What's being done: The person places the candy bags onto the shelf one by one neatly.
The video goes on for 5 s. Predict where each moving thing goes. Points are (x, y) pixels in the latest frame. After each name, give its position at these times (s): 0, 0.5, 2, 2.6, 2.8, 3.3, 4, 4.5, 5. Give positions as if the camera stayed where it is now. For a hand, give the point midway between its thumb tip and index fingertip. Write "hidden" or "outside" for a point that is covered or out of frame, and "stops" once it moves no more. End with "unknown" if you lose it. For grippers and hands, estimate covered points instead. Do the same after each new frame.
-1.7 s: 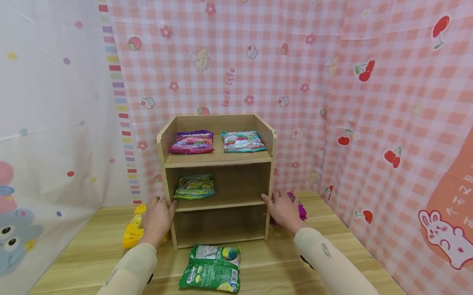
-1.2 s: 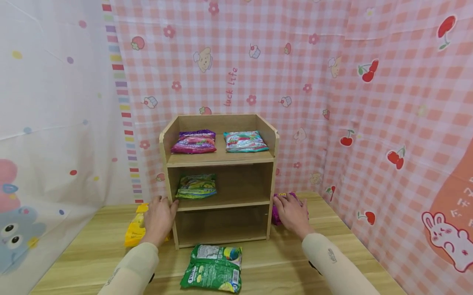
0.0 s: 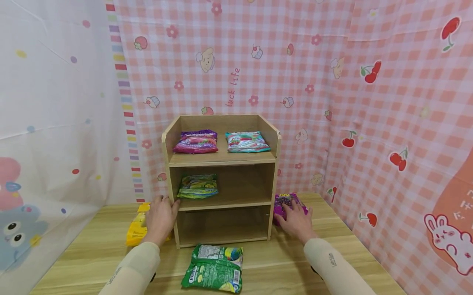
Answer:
green Fox's candy bag: (214, 268) (214, 268) (214, 268) (214, 268) (214, 268) (213, 265) (210, 260) (213, 248) (219, 257)
right hand: (276, 206) (276, 214) (259, 236) (227, 253) (221, 261) (221, 266) (223, 252) (224, 245) unknown

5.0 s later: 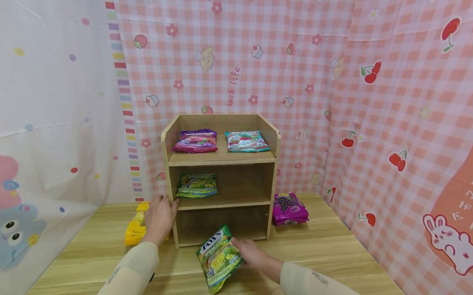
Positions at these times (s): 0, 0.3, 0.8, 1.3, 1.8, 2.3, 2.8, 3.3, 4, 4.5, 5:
green Fox's candy bag: (218, 256) (221, 262) (221, 262) (222, 263) (218, 259) (214, 243) (218, 228) (232, 209) (243, 193) stops

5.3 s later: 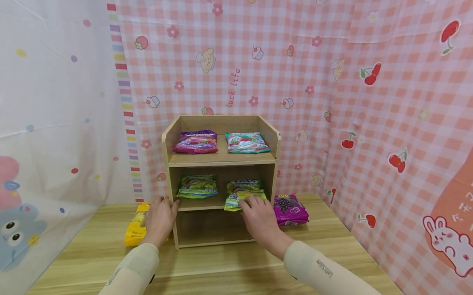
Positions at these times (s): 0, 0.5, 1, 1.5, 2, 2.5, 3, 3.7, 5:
green Fox's candy bag: (244, 194) (246, 193) (246, 191) (247, 191) (247, 190) (246, 188) (246, 185) (245, 183) (244, 181)

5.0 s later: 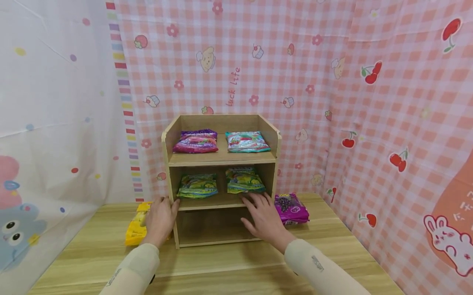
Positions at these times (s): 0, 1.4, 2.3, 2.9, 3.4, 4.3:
purple Lot 100 grape candy bag: (290, 209) (290, 209) (290, 210) (290, 217) (289, 219) (290, 222)
right hand: (241, 205) (277, 200) (289, 222) (288, 230) (300, 210) (298, 224)

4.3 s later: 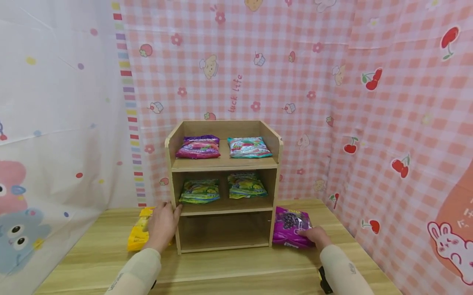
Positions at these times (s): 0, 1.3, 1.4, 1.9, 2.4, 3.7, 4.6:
purple Lot 100 grape candy bag: (292, 227) (294, 230) (294, 231) (294, 219) (299, 204) (308, 194) (281, 202)
right hand: (300, 230) (299, 231) (298, 232) (297, 220) (301, 208) (308, 199) (284, 207)

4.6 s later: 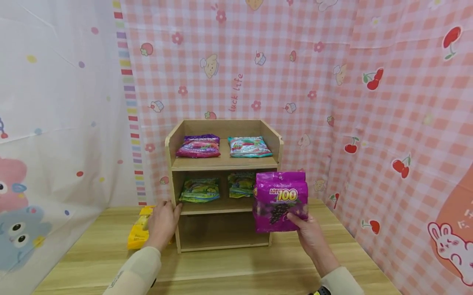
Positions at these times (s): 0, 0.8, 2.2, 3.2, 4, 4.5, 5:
purple Lot 100 grape candy bag: (281, 202) (263, 223) (261, 251) (249, 242) (249, 243) (250, 243) (249, 237)
right hand: (284, 206) (269, 223) (267, 241) (261, 236) (241, 255) (249, 255) (247, 247)

